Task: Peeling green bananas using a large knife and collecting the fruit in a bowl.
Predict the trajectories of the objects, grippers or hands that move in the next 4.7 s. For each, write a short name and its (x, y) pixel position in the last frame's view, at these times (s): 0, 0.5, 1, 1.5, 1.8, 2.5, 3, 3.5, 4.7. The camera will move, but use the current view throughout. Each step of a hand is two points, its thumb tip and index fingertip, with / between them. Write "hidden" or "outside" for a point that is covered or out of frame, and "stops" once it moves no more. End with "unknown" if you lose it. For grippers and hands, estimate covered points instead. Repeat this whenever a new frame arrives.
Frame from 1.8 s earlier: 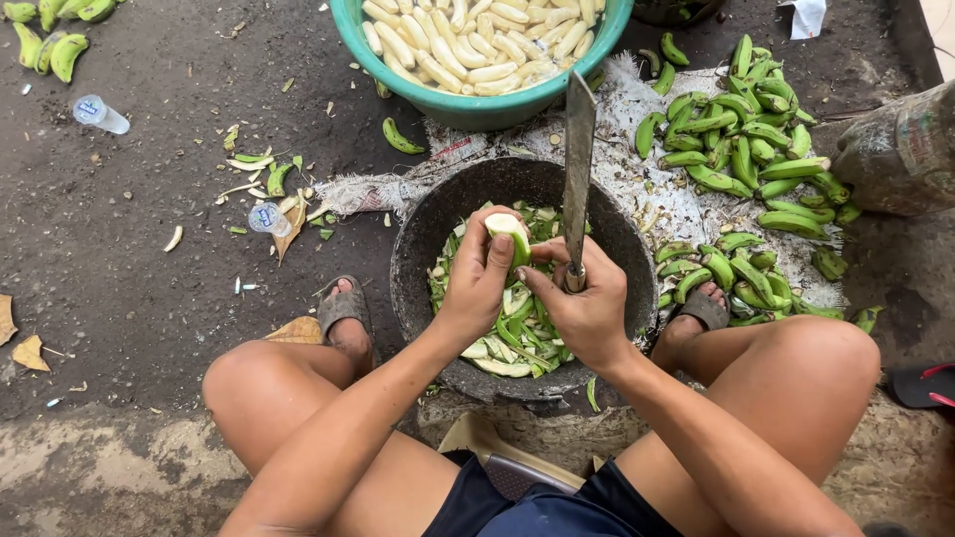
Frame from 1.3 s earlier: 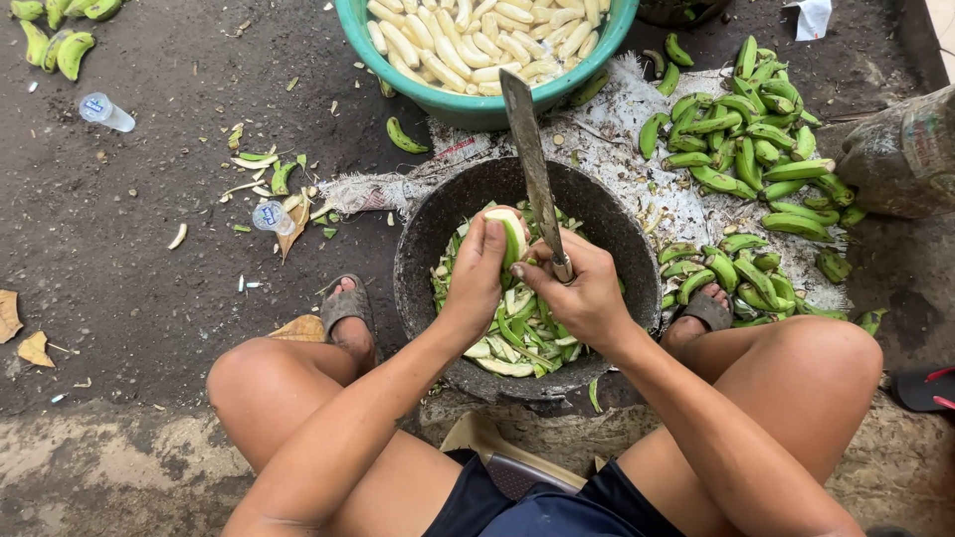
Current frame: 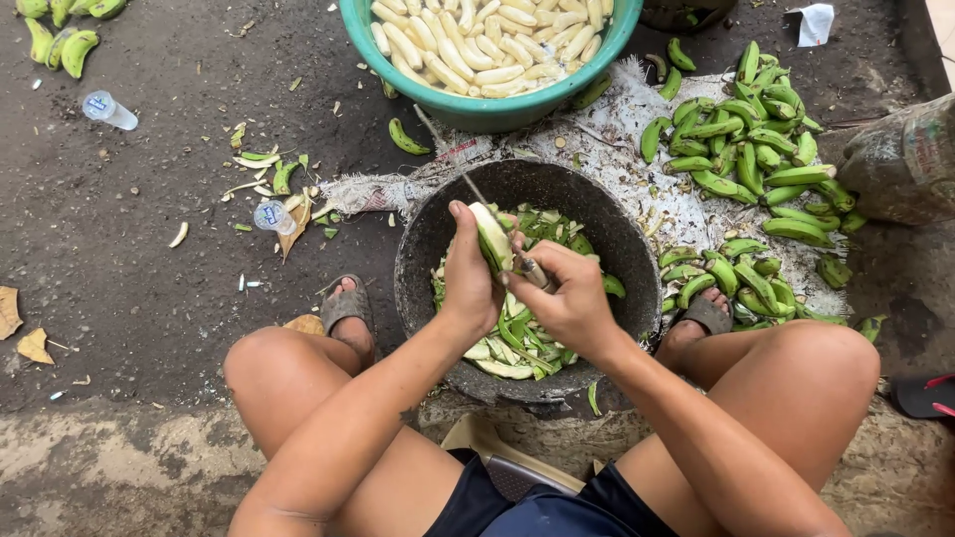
large knife: (470, 186) (562, 156) (516, 163) (537, 162) (471, 263) (489, 221) (445, 304) (478, 241) (480, 235)
partly peeled banana: (491, 239) (502, 240) (518, 241) (467, 231) (474, 225) (485, 262) (445, 239) (452, 264) (471, 262)
left hand: (452, 209)/(504, 222) (466, 205)/(504, 200) (517, 230)/(522, 217) (425, 186)/(468, 180) (433, 214)/(484, 222) (465, 205)/(495, 224) (403, 220)/(451, 220) (412, 223)/(449, 229) (437, 219)/(478, 226)
right hand: (505, 275)/(519, 285) (531, 261)/(541, 237) (517, 260)/(529, 260) (548, 255)/(553, 247) (529, 293)/(559, 296) (543, 260)/(576, 290) (504, 325)/(529, 322) (526, 281)/(563, 299) (528, 274)/(565, 302)

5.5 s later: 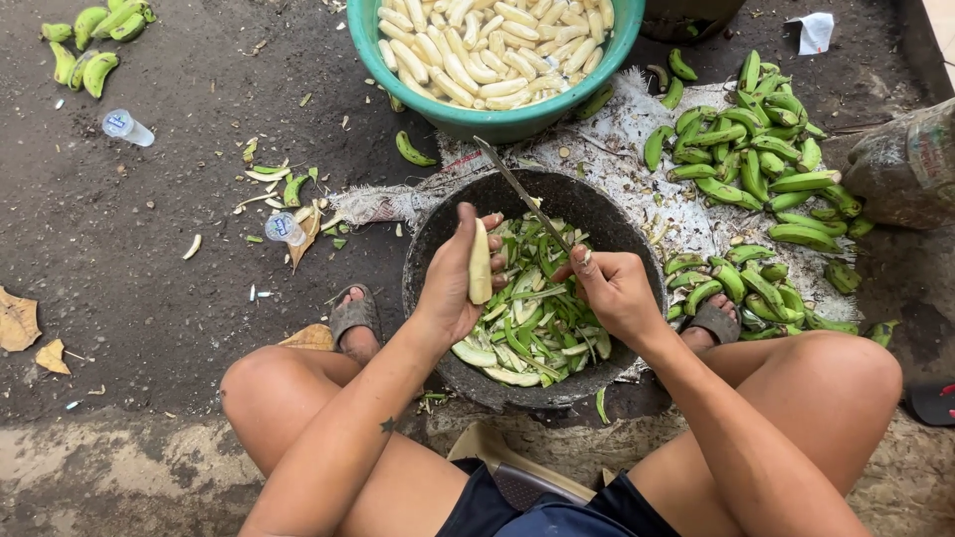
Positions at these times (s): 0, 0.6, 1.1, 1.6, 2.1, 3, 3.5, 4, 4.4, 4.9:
large knife: (528, 201) (578, 169) (591, 153) (620, 155) (629, 163) (600, 151) (628, 127) (516, 237) (515, 253) (516, 256)
partly peeled banana: (479, 261) (510, 259) (531, 280) (533, 276) (543, 280) (538, 276) (514, 252) (436, 222) (438, 221) (443, 228)
left hand: (462, 206)/(500, 222) (518, 240)/(522, 246) (553, 282)/(548, 245) (548, 279)/(543, 237) (555, 287)/(553, 244) (539, 263)/(539, 240) (511, 236)/(521, 207) (385, 196)/(443, 192) (394, 196)/(459, 194) (404, 201)/(463, 203)
right hand: (577, 247)/(555, 284) (553, 266)/(547, 258) (555, 266)/(556, 250) (554, 269)/(559, 248) (559, 275)/(571, 255) (556, 255)/(562, 249) (587, 238)/(590, 244) (579, 259)/(553, 338) (571, 272)/(559, 348) (565, 274)/(559, 352)

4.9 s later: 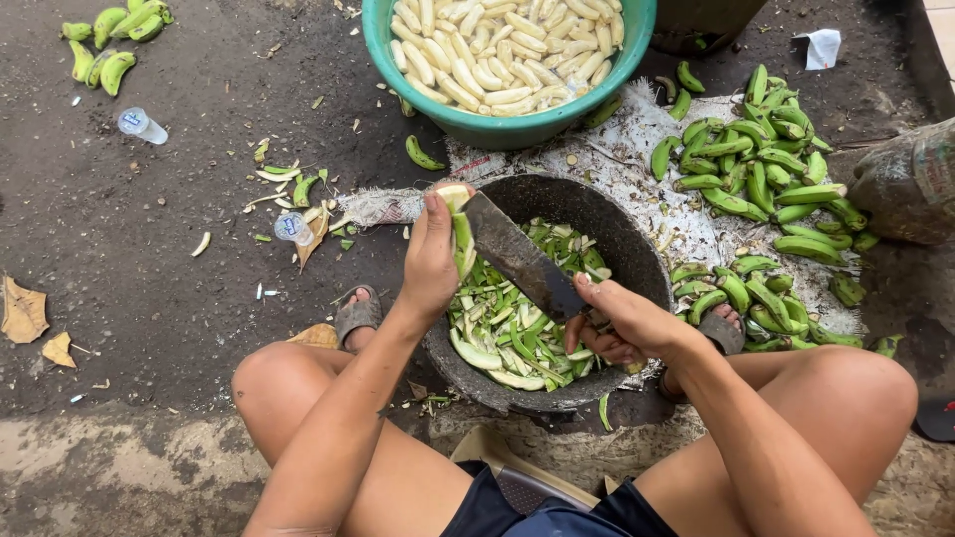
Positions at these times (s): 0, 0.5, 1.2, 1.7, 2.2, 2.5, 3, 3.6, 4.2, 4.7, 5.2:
large knife: (527, 258) (514, 262) (500, 293) (534, 254) (539, 251) (550, 228) (544, 235) (562, 207) (521, 286) (564, 213) (533, 287)
partly peeled banana: (458, 227) (444, 217) (434, 216) (468, 239) (479, 251) (483, 253) (481, 254) (490, 248) (470, 238) (485, 246) (466, 236)
left hand: (422, 199)/(478, 204) (405, 201)/(464, 204) (387, 202)/(433, 190) (445, 198)/(479, 199) (458, 212)/(484, 200) (462, 211)/(488, 193) (465, 212)/(495, 192) (467, 213)/(495, 212) (450, 207)/(488, 204) (458, 212)/(501, 220) (442, 207)/(481, 210)
right hand: (576, 277)/(567, 353) (564, 279)/(550, 350) (553, 309)/(548, 401) (584, 284)/(627, 299) (586, 274)/(627, 294) (598, 264)/(612, 298) (589, 266)/(631, 290) (604, 250)/(631, 291) (570, 308)/(609, 311) (604, 260)/(645, 292) (582, 301)/(620, 309)

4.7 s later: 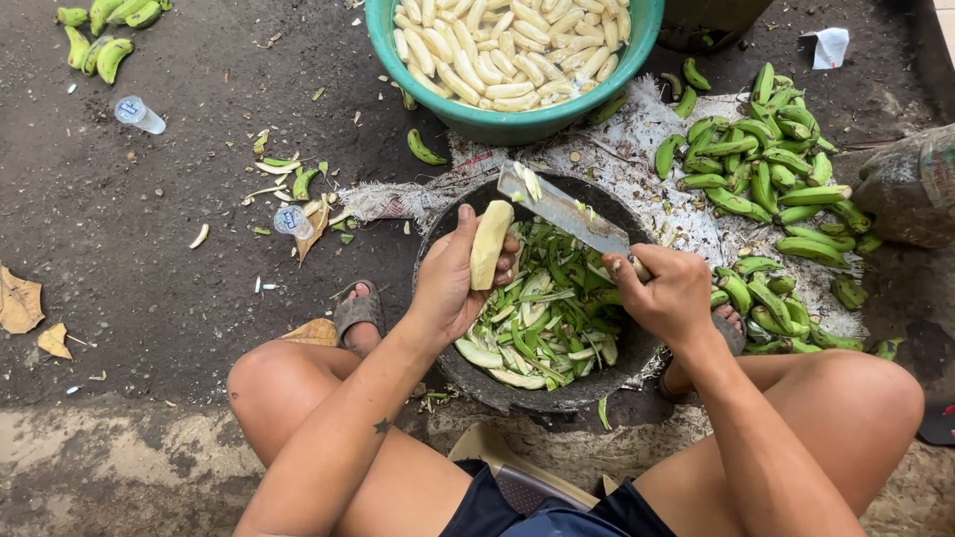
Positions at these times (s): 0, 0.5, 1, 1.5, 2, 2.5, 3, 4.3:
large knife: (569, 212) (536, 287) (550, 252) (541, 269) (566, 211) (607, 178) (586, 221) (610, 201)
partly peeled banana: (488, 245) (469, 235) (473, 244) (484, 237) (491, 252) (518, 240) (527, 200) hidden
left hand: (462, 211)/(504, 219) (444, 205)/(484, 209) (452, 214)/(495, 207) (462, 217)/(496, 195) (479, 225)/(505, 209) (523, 245)/(513, 222) (511, 185)/(532, 161) (599, 261)/(603, 229)
right hand: (608, 260)/(648, 293) (586, 303)/(623, 310) (595, 282)/(637, 298) (588, 290)/(631, 304) (602, 256)/(642, 291) (637, 236)/(630, 272) (644, 250)/(627, 328) (641, 261)/(655, 310)

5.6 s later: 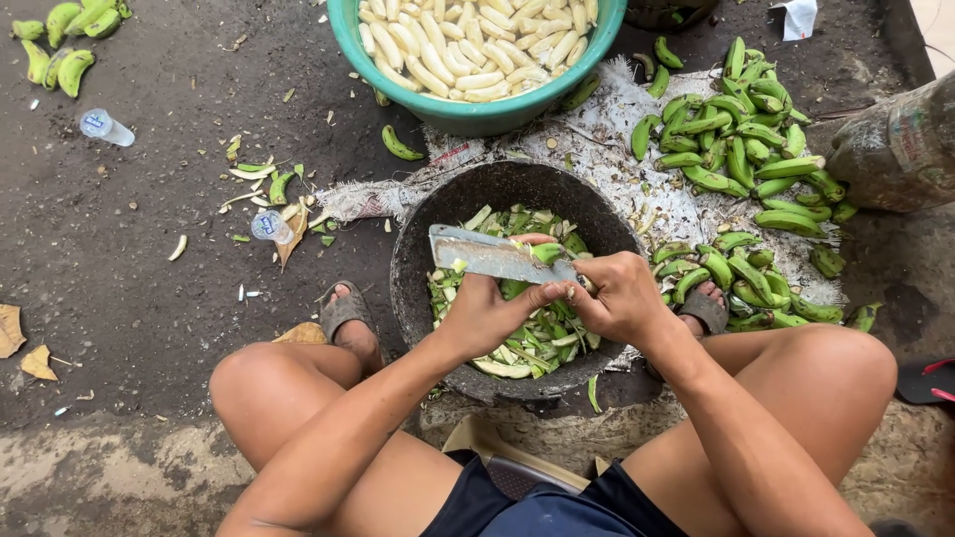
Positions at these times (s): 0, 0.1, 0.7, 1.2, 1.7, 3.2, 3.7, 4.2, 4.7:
large knife: (507, 258) (506, 256) (601, 145) (520, 244) (513, 280) (530, 232) (515, 249) (504, 245) (506, 238)
green banana: (537, 257) (536, 255) (528, 251) (517, 233) (528, 245) (449, 204) (434, 205) (431, 207) (439, 198)
left hand: (568, 284)/(556, 244) (568, 290)/(557, 241) (542, 260)/(494, 201) (525, 260)/(534, 244) (527, 277)/(536, 227) (474, 218)/(471, 186) (469, 220)/(446, 188) (461, 214)/(451, 191) (430, 202)/(450, 190)
right hand: (554, 284)/(597, 299) (559, 281)/(603, 294) (554, 265)/(563, 266) (568, 285)/(583, 301) (569, 306)/(608, 309) (584, 265)/(547, 317) (571, 282)/(544, 327) (555, 284)/(539, 333) (553, 274)/(530, 331)

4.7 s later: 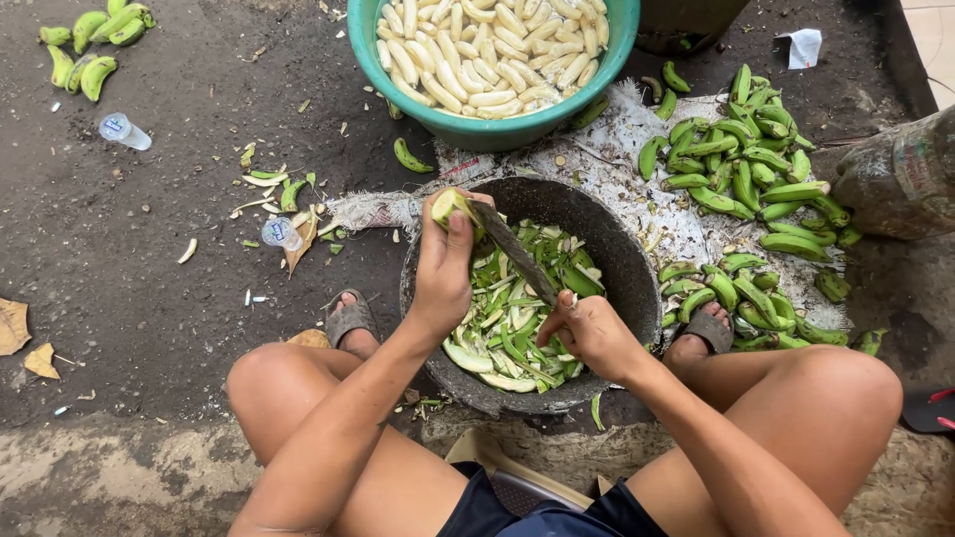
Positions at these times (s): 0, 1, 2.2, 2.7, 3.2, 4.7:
large knife: (516, 254) (504, 245) (501, 249) (502, 249) (506, 244) (575, 206)
green banana: (455, 213) (465, 223) (466, 234) (467, 235) (469, 235) (540, 252)
left hand: (446, 217)/(466, 205) (426, 205)/(463, 196) (422, 205)/(466, 207) (425, 200)/(468, 206) (426, 211)/(465, 208) (484, 228)/(536, 272)
right hand: (562, 291)/(538, 347) (555, 282)/(532, 337) (549, 287)/(527, 344) (551, 289)/(526, 346) (553, 286)/(519, 343) (559, 266)/(562, 262)

